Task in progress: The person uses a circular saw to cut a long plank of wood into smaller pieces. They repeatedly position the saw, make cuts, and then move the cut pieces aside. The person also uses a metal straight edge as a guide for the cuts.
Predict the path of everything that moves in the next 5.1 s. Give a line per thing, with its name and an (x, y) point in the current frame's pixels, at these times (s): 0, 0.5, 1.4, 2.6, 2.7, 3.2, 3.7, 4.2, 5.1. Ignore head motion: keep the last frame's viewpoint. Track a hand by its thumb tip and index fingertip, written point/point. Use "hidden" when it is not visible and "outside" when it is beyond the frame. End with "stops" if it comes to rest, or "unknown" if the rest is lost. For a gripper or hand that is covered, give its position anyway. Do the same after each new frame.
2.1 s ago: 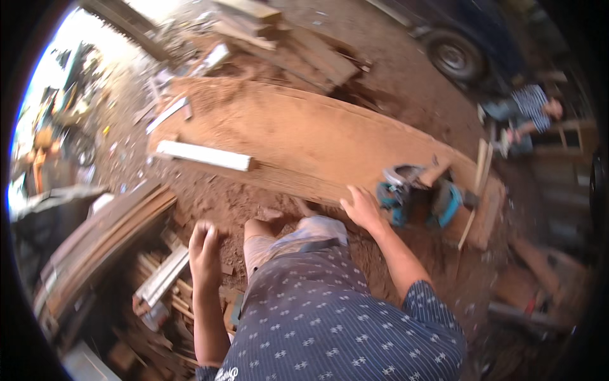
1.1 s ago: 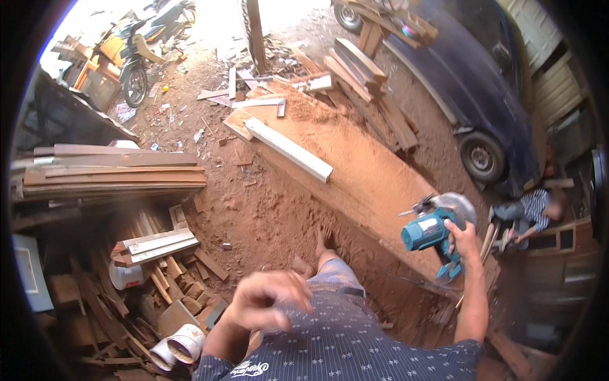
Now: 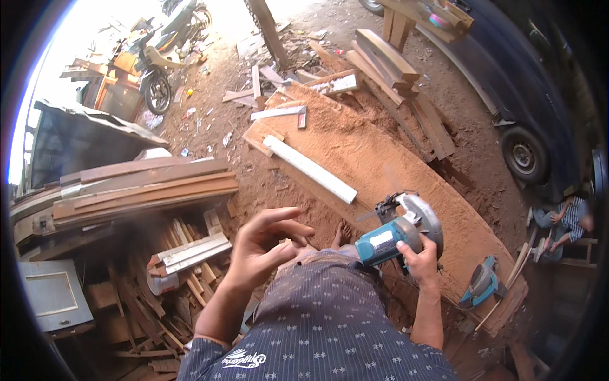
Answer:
teal circular saw: (402, 234) (389, 216) (388, 235) (370, 224) (369, 222) (368, 222) (371, 225) (365, 225) (353, 214)
left hand: (296, 245)/(296, 206) (455, 375)/(452, 375) (364, 215)/(360, 217) (338, 203)/(331, 189) (350, 196)/(350, 189) (339, 204)/(327, 194) (349, 211)/(340, 200) (344, 211)/(337, 199) (334, 204)/(330, 204)
right hand: (402, 244)/(403, 239) (377, 227)/(382, 214) (389, 259)/(393, 245) (373, 248)/(375, 238) (373, 246)/(375, 236) (371, 249)/(374, 236) (376, 249)/(378, 236) (368, 245)/(372, 236) (356, 235)/(360, 229)

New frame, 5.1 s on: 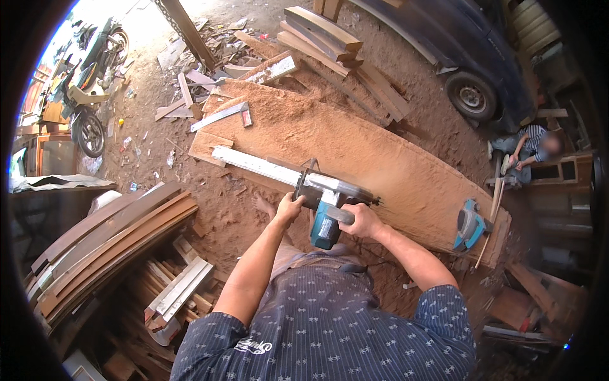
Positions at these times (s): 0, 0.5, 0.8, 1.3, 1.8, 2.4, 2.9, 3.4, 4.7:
teal circular saw: (329, 203) (326, 200) (323, 200) (315, 199) (312, 197) (302, 197) (286, 195) (278, 193) (240, 175)
left hand: (304, 197)/(300, 197) (293, 197)/(293, 198) (290, 196)/(290, 197) (287, 197)/(285, 198) (280, 196)/(280, 197) (263, 196)/(265, 196) (254, 195)/(254, 197) (251, 193)/(253, 195) (220, 182)/(222, 185)
right hand: (341, 224)/(342, 216) (329, 225)/(335, 218) (326, 226)/(328, 216) (323, 225)/(328, 216) (315, 226)/(318, 215) (298, 225)/(304, 217) (286, 224)/(290, 214) (282, 220)/(286, 212) (240, 208)/(248, 199)

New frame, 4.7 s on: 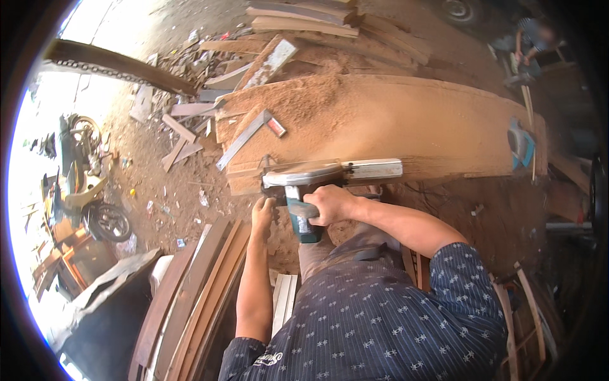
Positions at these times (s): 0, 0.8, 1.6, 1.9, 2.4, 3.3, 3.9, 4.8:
teal circular saw: (297, 190) (274, 193) (263, 204) (372, 173) (481, 111) (491, 121) stops
narrow white-painted plank: (362, 170) (362, 170) (362, 170) (362, 170) (343, 194) (420, 187) (321, 161) (323, 166)
left hand: (272, 199)/(275, 201) (251, 201)/(257, 202) (245, 202)/(248, 201) (317, 193)/(307, 183) (377, 169)/(377, 154) (372, 208)/(338, 159) (319, 220)/(306, 223) (351, 236)/(339, 238)
right hand: (312, 221)/(315, 208) (285, 222)/(290, 210) (287, 224)/(285, 208) (410, 168)/(375, 143) (457, 121)/(452, 110) (423, 168)/(413, 138) (368, 163)/(367, 149) (449, 147)/(449, 143)

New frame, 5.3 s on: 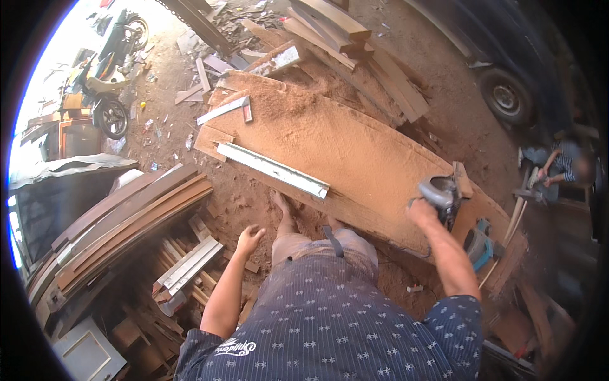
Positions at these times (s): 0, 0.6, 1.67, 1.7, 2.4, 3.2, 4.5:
teal circular saw: (440, 198) (401, 223) (336, 215) (335, 216) (298, 209) (243, 184) (183, 142)
left hand: (264, 231)/(257, 227) (342, 200)/(341, 203) (321, 207)/(318, 206) (321, 207)/(317, 206) (304, 197)/(301, 196) (277, 185)/(276, 184) (222, 160)/(226, 160)
right hand: (408, 208)/(416, 207) (388, 250)/(391, 236) (356, 249)/(357, 236) (355, 249)/(356, 236) (335, 237)/(336, 225) (301, 220)/(303, 210) (233, 189)/(236, 178)

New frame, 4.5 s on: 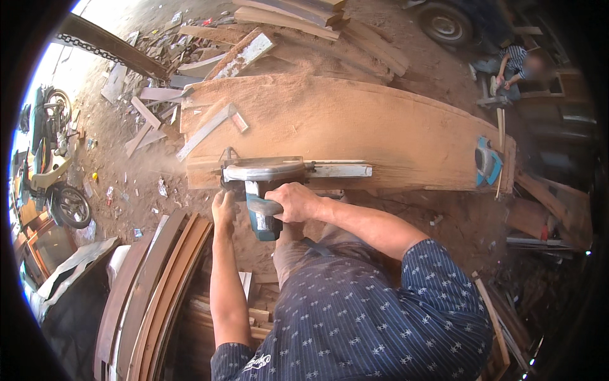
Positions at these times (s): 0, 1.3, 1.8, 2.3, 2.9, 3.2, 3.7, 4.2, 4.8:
teal circular saw: (261, 189) (434, 187) (471, 137) (455, 140) (461, 126) stops
narrow white-painted plank: (325, 170) (291, 171) (306, 176) (307, 193) (303, 196) (311, 201) (307, 200) (293, 192) (305, 50)
thin bare wood strip: hidden (295, 147) (295, 147) (295, 147) (292, 144) (295, 146) (265, 142) (293, 172) (313, 38)
left hand: (230, 193)/(233, 191) (307, 170)/(289, 185) (332, 172)/(326, 168) (298, 206)/(301, 189) (301, 212)/(305, 196) (337, 210)/(332, 209) (326, 218)/(325, 215) (314, 208)/(317, 197) (329, 284)/(323, 284)
right hand: (276, 216)/(272, 203) (445, 174)/(421, 153) (446, 137)/(443, 128) (431, 154)/(431, 152) (345, 155)/(341, 128) (347, 155)/(342, 137) (322, 144)/(318, 141) (314, 174)/(309, 159) (336, 46)/(335, 45)

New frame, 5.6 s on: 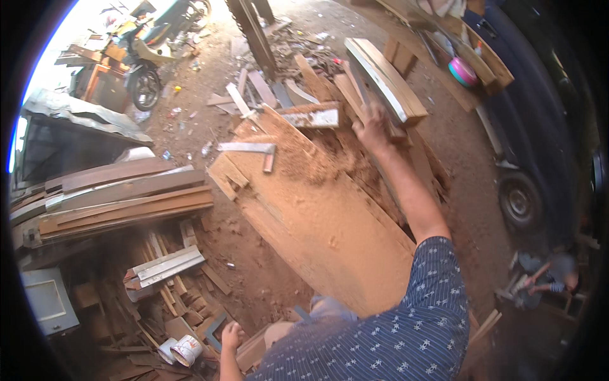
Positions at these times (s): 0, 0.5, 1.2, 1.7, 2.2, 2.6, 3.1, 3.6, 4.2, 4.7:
wide white-painted plank: (309, 117) (307, 116) (308, 154) (290, 209) (289, 222) stops
left hand: (238, 324)/(238, 322) (238, 340)/(242, 342) (251, 336)/(253, 336) (235, 309)/(234, 306) (236, 296)/(234, 292) (241, 302)/(238, 298) (245, 301)/(242, 298) (248, 306)/(247, 303) (222, 258)/(222, 259) (230, 165)/(222, 161)
right hand: (355, 124)/(366, 103) (324, 117)/(319, 100) (337, 182)/(325, 183) (305, 248)/(308, 235) (404, 185)/(432, 169) (415, 197)/(433, 168) (412, 186)/(425, 174) (389, 194)/(398, 184) (379, 167)/(399, 161) (312, 128)/(323, 124)

